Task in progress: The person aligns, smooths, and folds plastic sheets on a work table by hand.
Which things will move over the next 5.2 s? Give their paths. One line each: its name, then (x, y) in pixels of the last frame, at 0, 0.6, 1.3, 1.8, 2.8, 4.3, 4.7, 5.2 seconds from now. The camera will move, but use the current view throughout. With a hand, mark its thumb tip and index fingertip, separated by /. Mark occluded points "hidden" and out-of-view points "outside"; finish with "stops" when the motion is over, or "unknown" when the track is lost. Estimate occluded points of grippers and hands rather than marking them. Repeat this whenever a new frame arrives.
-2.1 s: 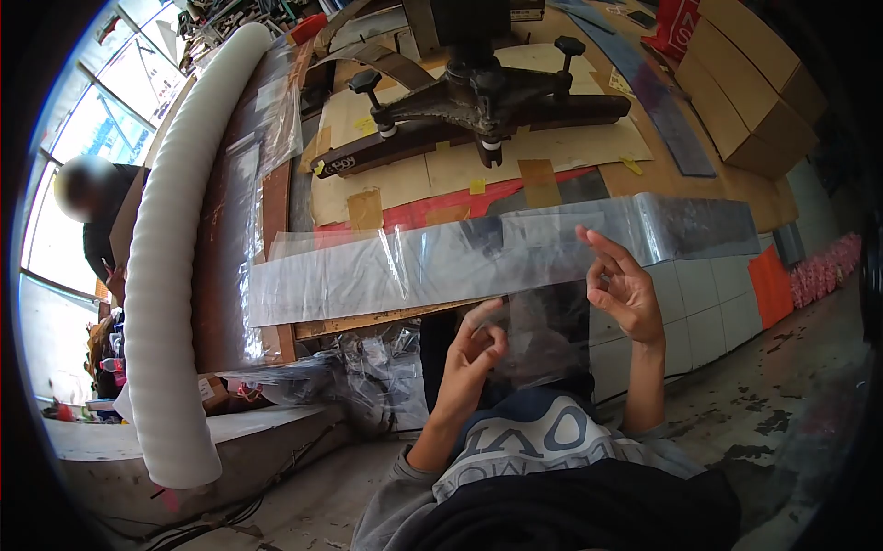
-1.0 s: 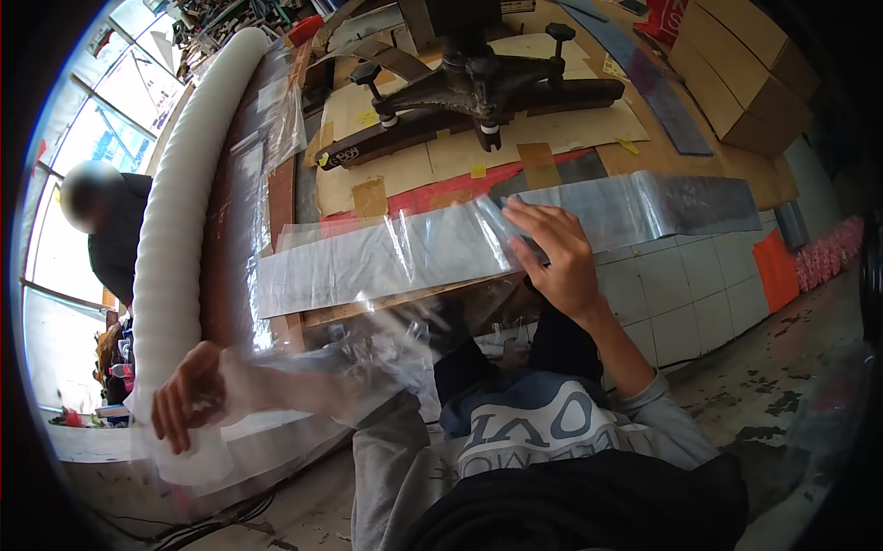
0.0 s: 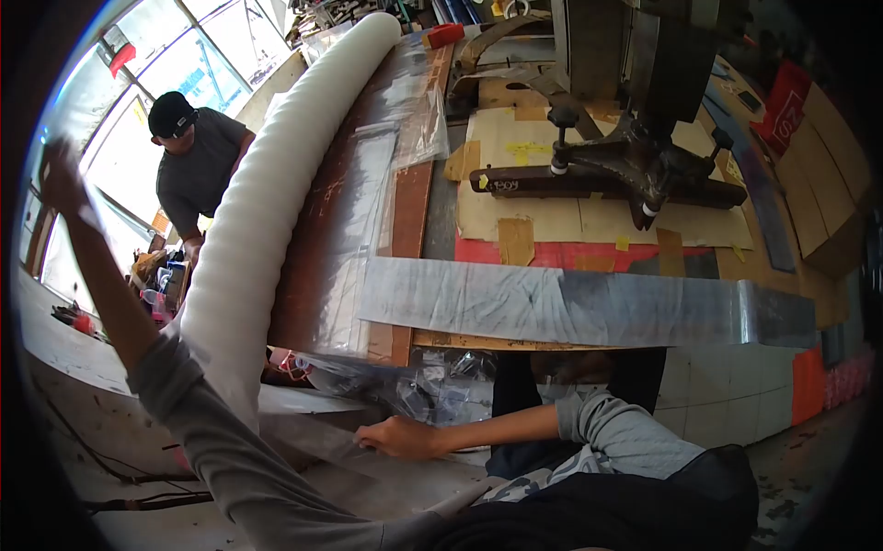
long clear plastic sheet: (255, 406) (360, 232) (370, 176) (378, 173) (355, 182) hidden hidden hidden
stack of long clear plastic sheets: (593, 307) (593, 307) (593, 307) (593, 307) (593, 307) (642, 312) (653, 311) (652, 305)
left hand: (83, 98)/(82, 96) (401, 150)/(377, 124) (442, 134)/(416, 108) (386, 124)/(366, 105) (403, 104)/(396, 100) (480, 298)/(472, 261) (504, 310)/(497, 277) (567, 294)/(573, 269)
right hand: (365, 444)/(358, 438) (336, 313)/(330, 311) (332, 307)/(332, 298) (331, 116)/(338, 115) (348, 91)/(358, 91) (674, 314)/(680, 283) (690, 302)/(696, 276) (578, 293)/(584, 271)

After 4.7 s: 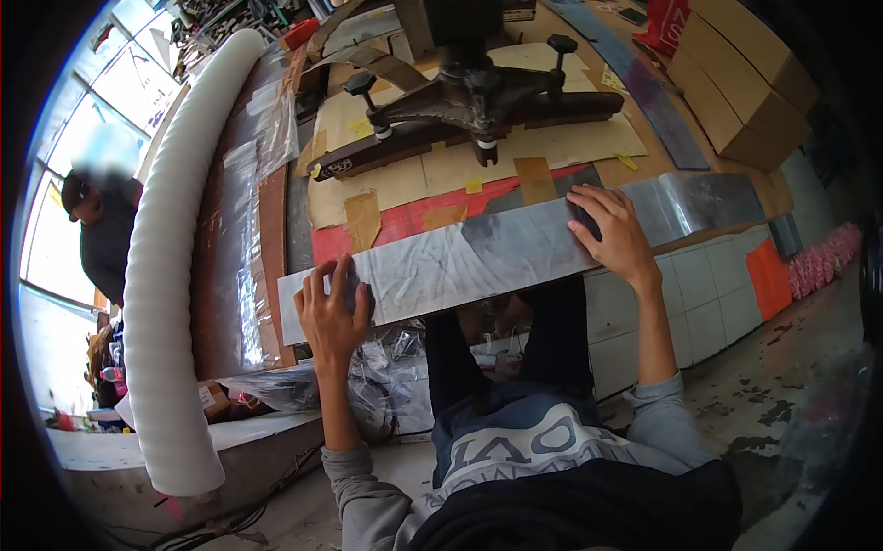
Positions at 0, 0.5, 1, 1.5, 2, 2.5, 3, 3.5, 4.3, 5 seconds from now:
stack of long clear plastic sheets: (517, 248) (500, 241) (503, 240) (527, 236) stops
long clear plastic sheet: hidden hidden (435, 273) (439, 266) (426, 274) (428, 272) (461, 296) (478, 251) (540, 246) (539, 261)
left hand: (360, 288)/(344, 259) (416, 255)/(414, 229) (418, 261)/(418, 232) (423, 257)/(424, 232) (327, 277)/(305, 285) (358, 274)/(338, 262) (454, 332)/(454, 331) (450, 193)/(458, 157) (547, 284)/(533, 286) (551, 314)/(544, 265)
right hand: (568, 227)/(570, 197) (428, 251)/(429, 226) (435, 246)/(432, 229) (443, 240)/(440, 232) (440, 239)/(440, 231) (435, 253)/(435, 243) (435, 286)/(423, 246) (529, 260)/(517, 248) (573, 206)/(590, 165) (558, 224)/(549, 207)

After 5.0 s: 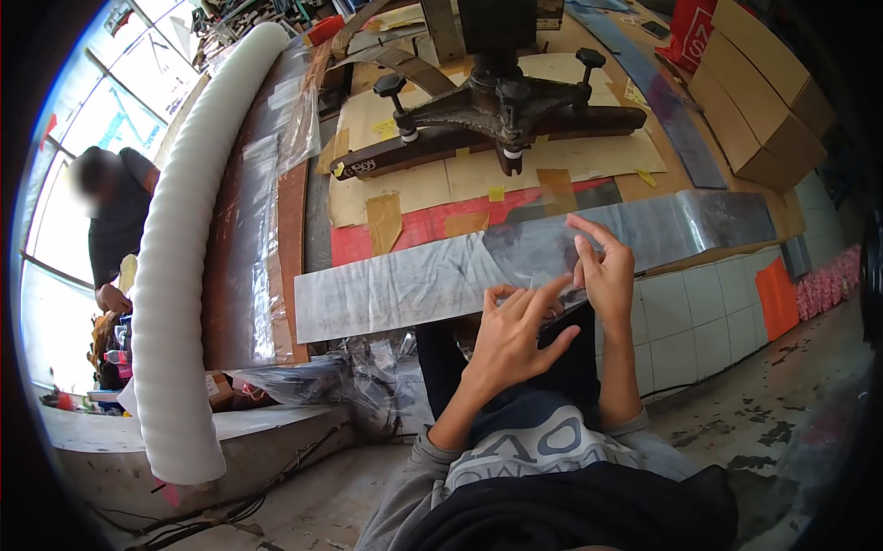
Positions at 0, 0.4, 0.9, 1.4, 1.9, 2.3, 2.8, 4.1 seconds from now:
long clear plastic sheet: (559, 273) (520, 220) (612, 187) (568, 271) (558, 282) (539, 277) (535, 272) (536, 264)
left hand: (567, 326)/(564, 277) (449, 246)/(444, 208) (575, 195)/(557, 161) (563, 298)/(535, 247) (536, 275)/(521, 221) (519, 254)/(507, 221) (515, 231)/(504, 210) (509, 225)/(502, 208)
right hand: (578, 237)/(570, 219) (618, 221)/(624, 163) (589, 196)/(702, 108) (585, 212)/(601, 178) (576, 264)/(578, 242) (560, 248)/(555, 233) (562, 224)/(551, 217) (550, 206)/(547, 198)

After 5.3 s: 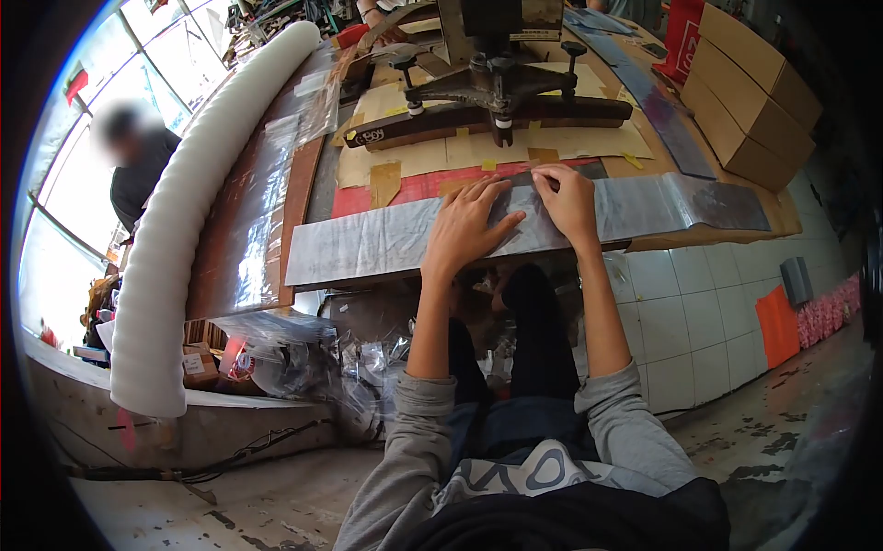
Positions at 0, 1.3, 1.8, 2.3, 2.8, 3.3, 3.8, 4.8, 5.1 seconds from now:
left hand: (520, 215)/(504, 182) (510, 212)/(501, 186) (511, 212)/(502, 186) (484, 210)/(496, 177) (491, 199)/(503, 181) (508, 217)/(512, 214) (510, 218)/(514, 213) (479, 196)/(486, 179) (481, 194)/(487, 176)
right hand: (538, 175)/(538, 170) (537, 180)/(537, 175) (537, 180)/(537, 175) (540, 175)/(538, 170) (545, 172)/(541, 168) (535, 162)/(533, 139) (545, 169)/(533, 165) (553, 168)/(529, 152) (537, 168)/(529, 164)

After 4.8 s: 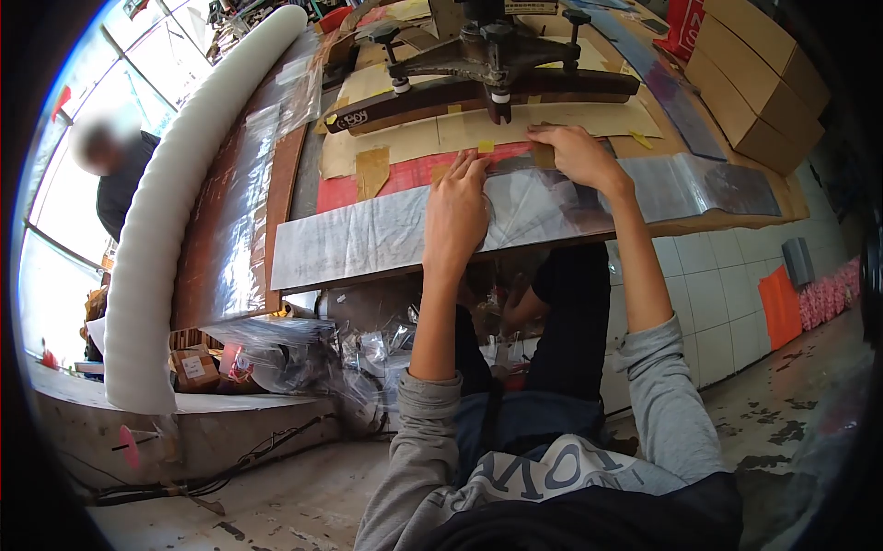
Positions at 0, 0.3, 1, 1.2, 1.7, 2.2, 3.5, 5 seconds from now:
long clear plastic sheet: (531, 200) (532, 199) (524, 198) (522, 200) (515, 197) stops
left hand: (477, 181)/(484, 162) (479, 179)/(485, 159) (477, 178)/(487, 154) (473, 172)/(484, 153) (468, 162)/(480, 142) (471, 161)/(481, 145) (472, 159)/(482, 144) (498, 190)/(500, 159)
right hand: (557, 148)/(530, 130) (541, 149)/(531, 144) (512, 154)/(528, 136) stops

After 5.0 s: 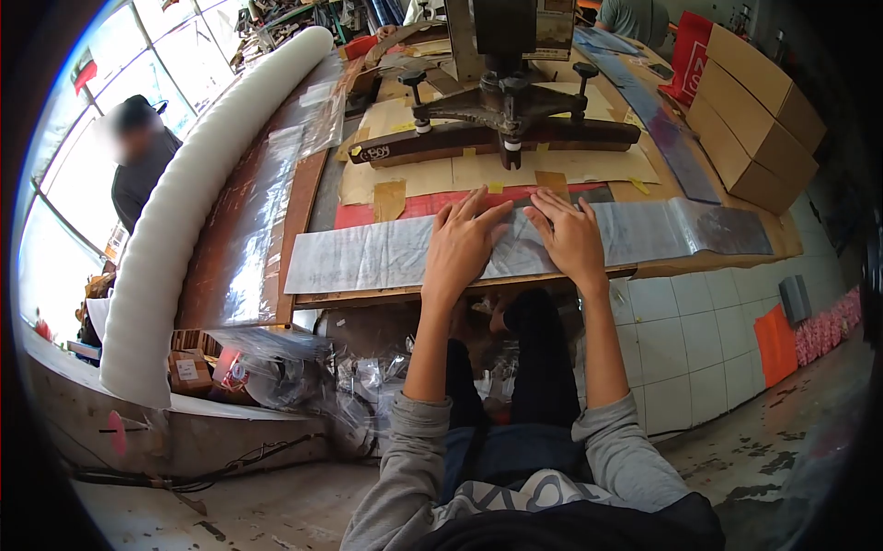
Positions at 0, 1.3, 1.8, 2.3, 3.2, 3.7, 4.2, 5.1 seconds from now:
long clear plastic sheet: (519, 241) (520, 242) (521, 243) (523, 243) (534, 238) (532, 295) (560, 301) (556, 305)
left hand: (504, 228)/(508, 200) (501, 230)/(506, 209) (500, 230)/(505, 210) (489, 221)/(503, 201) (491, 229)/(505, 211) (515, 282)/(493, 235) (534, 277)/(470, 208) (511, 284)/(449, 220)

